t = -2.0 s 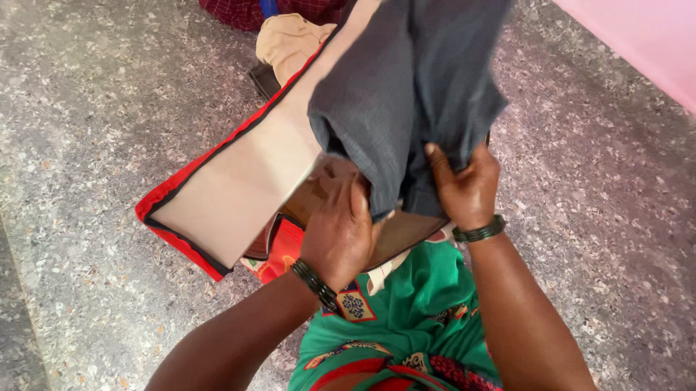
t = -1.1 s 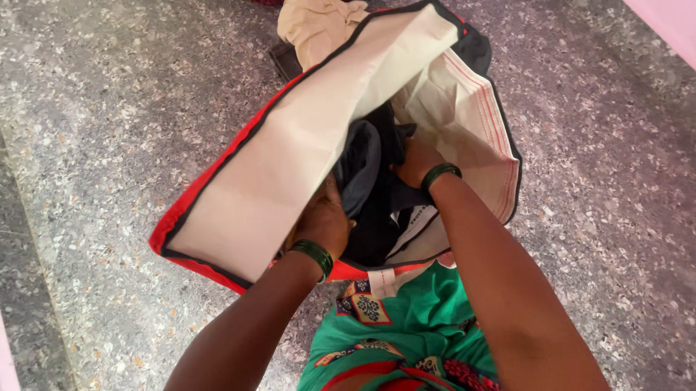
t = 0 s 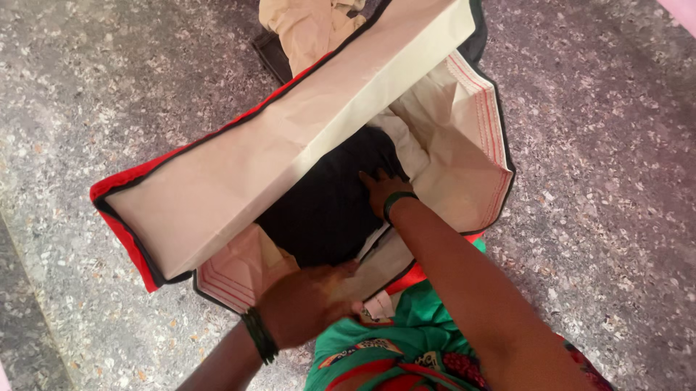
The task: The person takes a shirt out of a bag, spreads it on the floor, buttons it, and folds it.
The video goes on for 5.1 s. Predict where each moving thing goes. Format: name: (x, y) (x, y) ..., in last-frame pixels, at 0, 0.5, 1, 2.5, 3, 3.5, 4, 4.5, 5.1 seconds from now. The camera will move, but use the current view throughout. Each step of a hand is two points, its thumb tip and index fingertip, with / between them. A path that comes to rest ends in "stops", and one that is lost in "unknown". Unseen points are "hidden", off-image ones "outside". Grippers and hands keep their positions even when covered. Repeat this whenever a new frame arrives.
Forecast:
dark gray garment: (329, 201) (315, 177) stops
large red and white shopping bag: (321, 168) (284, 155) (293, 157) (400, 169) stops
left hand: (352, 300)/(344, 257) (324, 280)/(349, 263) (271, 220)/(283, 197) (491, 288)/(491, 273) (513, 293)/(525, 279) (529, 296)/(538, 282) stops
right hand: (381, 210)/(361, 172) (408, 207)/(400, 168) (503, 280)/(499, 262) (519, 311)/(520, 296) (587, 289)/(582, 293) (689, 275)/(675, 279) (649, 245)/(645, 249) (618, 259)/(643, 280) outside

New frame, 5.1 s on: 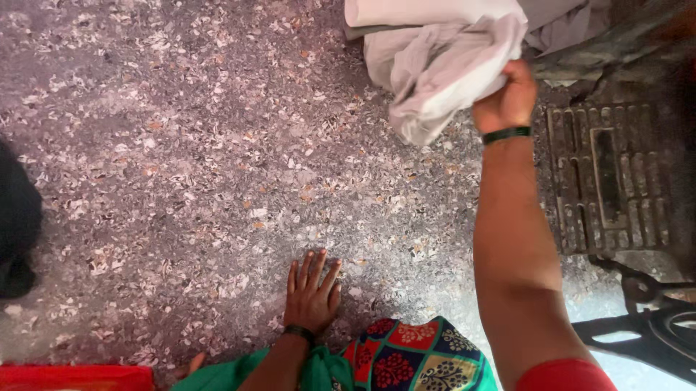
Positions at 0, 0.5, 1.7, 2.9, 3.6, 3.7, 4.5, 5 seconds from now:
light gray short-sleeved shirt: (446, 71) (431, 236) (319, 324) (307, 304) outside outside (298, 320) (314, 333)
left hand: (337, 284)/(338, 260) (333, 288)/(333, 263) (333, 352)/(327, 345) (282, 290)/(243, 274) (210, 328)/(201, 322) outside/(143, 390) (267, 289)/(231, 261) (295, 321)/(286, 285)
right hand: (501, 64)/(491, 39) (510, 246)/(502, 210) (355, 332)/(342, 310) (362, 299)/(370, 261) (402, 311)/(388, 269) (426, 351)/(460, 312) (355, 259)/(380, 229) (343, 279)/(353, 254)

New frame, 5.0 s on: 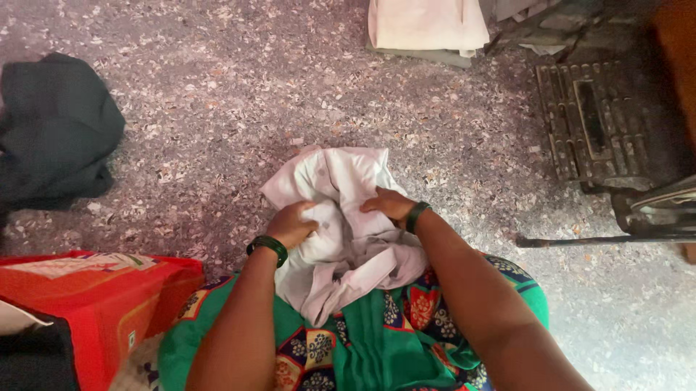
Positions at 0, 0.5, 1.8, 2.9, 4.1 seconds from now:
light gray short-sleeved shirt: (343, 223) (352, 140) (340, 195) (364, 160) (342, 141)
left hand: (322, 231)/(312, 209) (275, 187)/(238, 155) (263, 177)/(260, 185) (287, 186)/(264, 170) (343, 220)/(348, 205)
right hand: (361, 207)/(369, 197) (368, 209)/(366, 208) (374, 237)/(372, 220) (441, 143)/(452, 133) (397, 203)/(401, 181)

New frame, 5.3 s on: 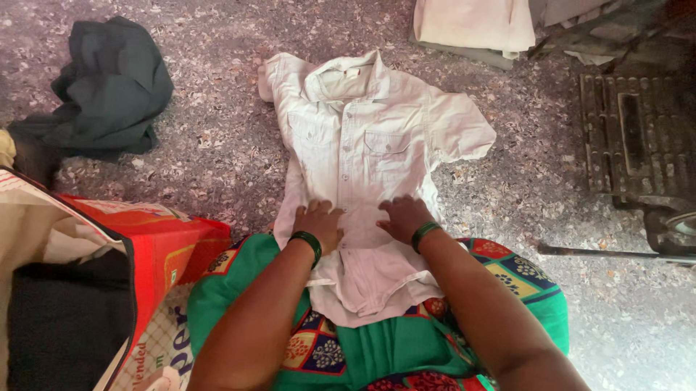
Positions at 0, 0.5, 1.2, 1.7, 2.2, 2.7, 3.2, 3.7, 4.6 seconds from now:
light gray short-sleeved shirt: (359, 174) (358, 189) (362, 194) (362, 194) (364, 201) (362, 200) (365, 205) (368, 209) (371, 204)
left hand: (342, 236)/(337, 216) (329, 247)/(328, 245) (332, 246)/(334, 236) (351, 227)/(344, 209) (349, 224)/(346, 213) (347, 226)/(351, 204) (372, 190)/(364, 197) (366, 190)/(363, 189) (353, 186)/(335, 168)
right hand: (385, 233)/(384, 216) (413, 244)/(411, 240) (387, 247)/(378, 233) (356, 230)/(356, 216) (359, 231)/(367, 230) (350, 184)/(357, 181) (374, 192)/(376, 184) (376, 192)/(375, 189) (363, 204)/(376, 198)

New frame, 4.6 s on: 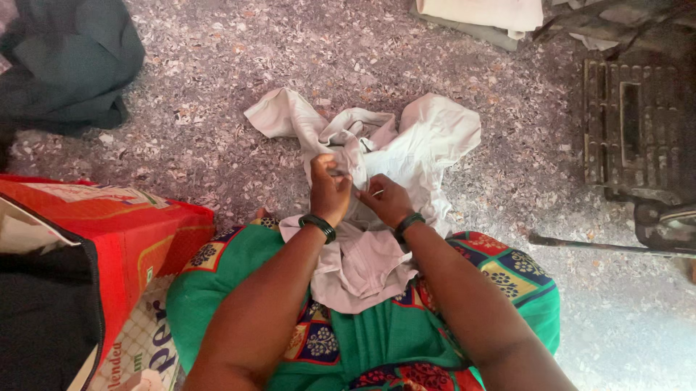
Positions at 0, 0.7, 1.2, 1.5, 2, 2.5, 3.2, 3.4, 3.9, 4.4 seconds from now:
left hand: (349, 176)/(331, 156) (358, 177)/(349, 179) (365, 185)/(356, 182) (364, 187)/(361, 181) (367, 190)/(364, 179) (370, 191)/(352, 201) (368, 187)/(357, 180) (365, 186)/(359, 179) (368, 189)/(354, 189) (364, 183)/(358, 183)
right hand: (358, 195)/(372, 189) (373, 185)/(376, 176) (376, 180)/(380, 174) (371, 184)/(383, 172) (383, 177)/(391, 166) (369, 214)/(385, 208) (374, 182)/(378, 175) (376, 185)/(377, 180) (376, 185)/(373, 187) (377, 176)/(379, 176)

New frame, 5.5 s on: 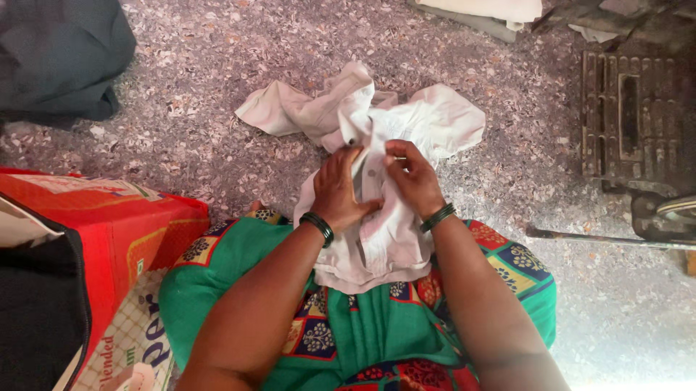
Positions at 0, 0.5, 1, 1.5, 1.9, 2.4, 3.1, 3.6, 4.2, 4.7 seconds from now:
light gray short-sleeved shirt: (370, 176) (371, 187) (371, 197) (384, 208) (384, 204) (391, 213) (389, 207) (384, 203) (378, 194) (375, 185)
left hand: (379, 203)/(359, 149) (330, 221)/(334, 163) (365, 262)/(357, 244) (362, 250)/(366, 242) (378, 274)/(375, 269) (372, 256)/(370, 245) (370, 247)/(365, 236) (380, 256)/(373, 247) (381, 223)/(377, 217) (379, 216)/(372, 213)
right hand: (392, 152)/(391, 146) (392, 239)/(371, 227) (365, 250)/(376, 229) (426, 229)/(411, 216) (402, 272)/(401, 245) (457, 219)/(449, 210) (459, 235)/(455, 221) (405, 242)/(402, 232) (395, 190)/(392, 198) (381, 211)/(372, 203)

